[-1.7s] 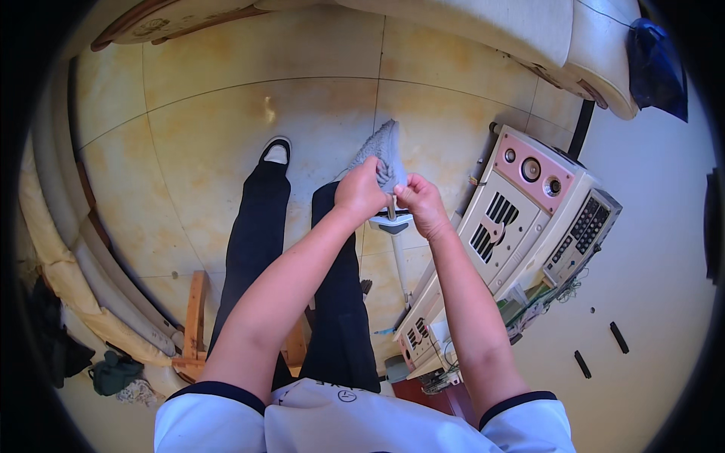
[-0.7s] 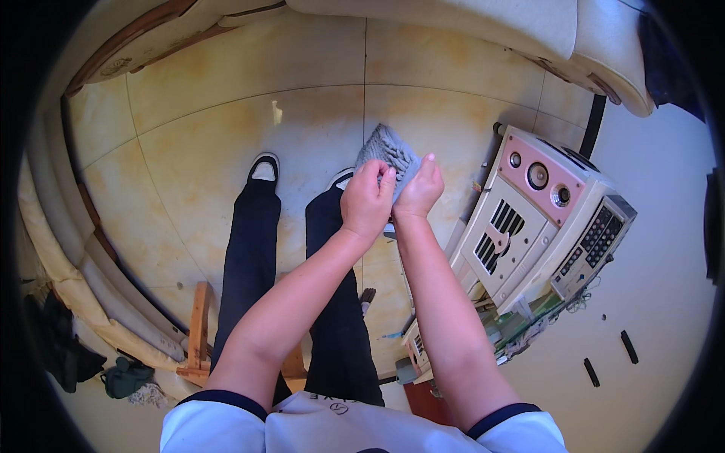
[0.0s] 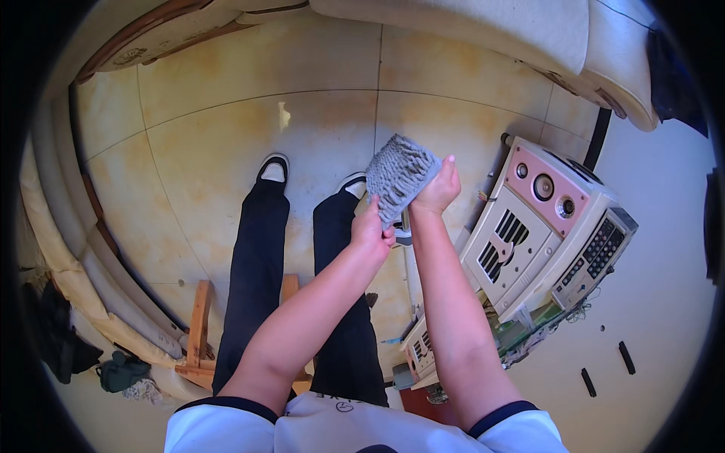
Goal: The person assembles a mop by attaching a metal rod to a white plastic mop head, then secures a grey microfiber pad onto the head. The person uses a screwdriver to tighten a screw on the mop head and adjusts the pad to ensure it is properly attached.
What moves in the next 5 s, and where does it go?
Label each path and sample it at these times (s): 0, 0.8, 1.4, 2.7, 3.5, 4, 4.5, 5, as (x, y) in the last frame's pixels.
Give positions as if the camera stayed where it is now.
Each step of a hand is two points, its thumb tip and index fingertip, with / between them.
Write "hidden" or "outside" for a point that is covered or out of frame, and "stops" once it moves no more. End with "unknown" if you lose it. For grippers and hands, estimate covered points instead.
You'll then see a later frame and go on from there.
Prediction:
flat mop with grey microfiber pad: (400, 187) (388, 151) (369, 144) (318, 210) (339, 238) (372, 224) (333, 174) (367, 185)
left hand: (374, 196)/(385, 208) (320, 129)/(328, 133) (303, 87)/(311, 88) (309, 214)/(302, 196) (403, 192)/(395, 189) (346, 172)/(364, 149) (289, 165)/(288, 164) (360, 78)/(328, 84)
right hand: (455, 156)/(434, 165) (423, 210)/(428, 212) (388, 247)/(396, 239) (380, 350)/(388, 340) (384, 360)/(388, 351) (402, 350)/(408, 342) (390, 300)/(397, 295) (379, 310)/(390, 303)

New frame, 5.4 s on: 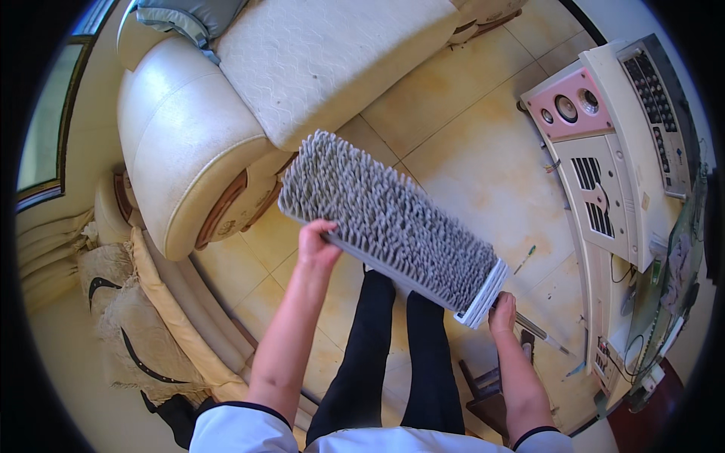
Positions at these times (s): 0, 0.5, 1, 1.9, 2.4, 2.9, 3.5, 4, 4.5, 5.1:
flat mop with grey microfiber pad: (389, 223) (388, 279) (386, 298) (421, 329) (443, 338) (477, 349) (484, 353) (464, 347) (409, 355) (411, 356)
left hand: (330, 223)/(336, 203) (342, 293)/(341, 248) (360, 314)/(358, 264) (403, 318)/(407, 293) (435, 324)/(442, 311) (472, 347)/(479, 324) (493, 351)/(499, 334) (456, 370)/(469, 333) (389, 324)/(396, 323) (394, 304)/(405, 305)
right hand: (495, 304)/(496, 297) (494, 241)/(493, 230) (374, 257)/(365, 258) (405, 284)/(408, 302) (389, 303)/(410, 303) (409, 319)/(438, 312) (425, 330)/(440, 323) (424, 315)/(456, 322) (404, 344)/(432, 320) (394, 312)/(419, 307)

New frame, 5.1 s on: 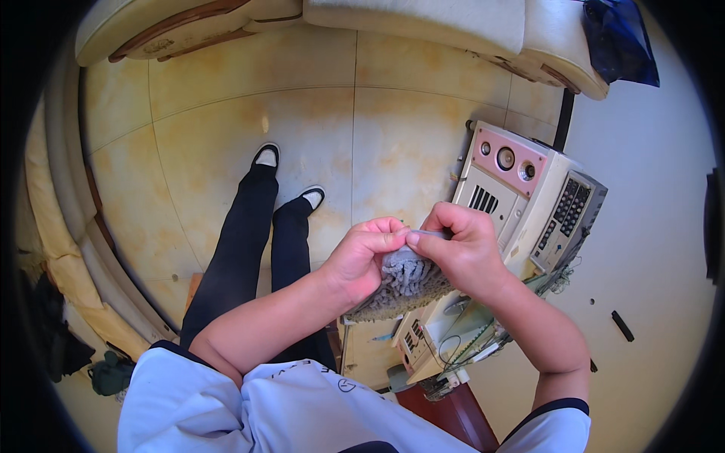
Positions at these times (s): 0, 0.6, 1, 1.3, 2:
flat mop with grey microfiber pad: (403, 281) (367, 185) (308, 173) (284, 174) (309, 179)
left hand: (400, 231)/(403, 235) (315, 111)/(344, 107) (260, 52)/(274, 52) (186, 44)/(199, 38) (225, 62)/(239, 60)
right hand: (409, 240)/(430, 244) (423, 272)/(428, 266) (331, 280)/(345, 265) (329, 277)/(335, 273) (359, 334)/(366, 328)

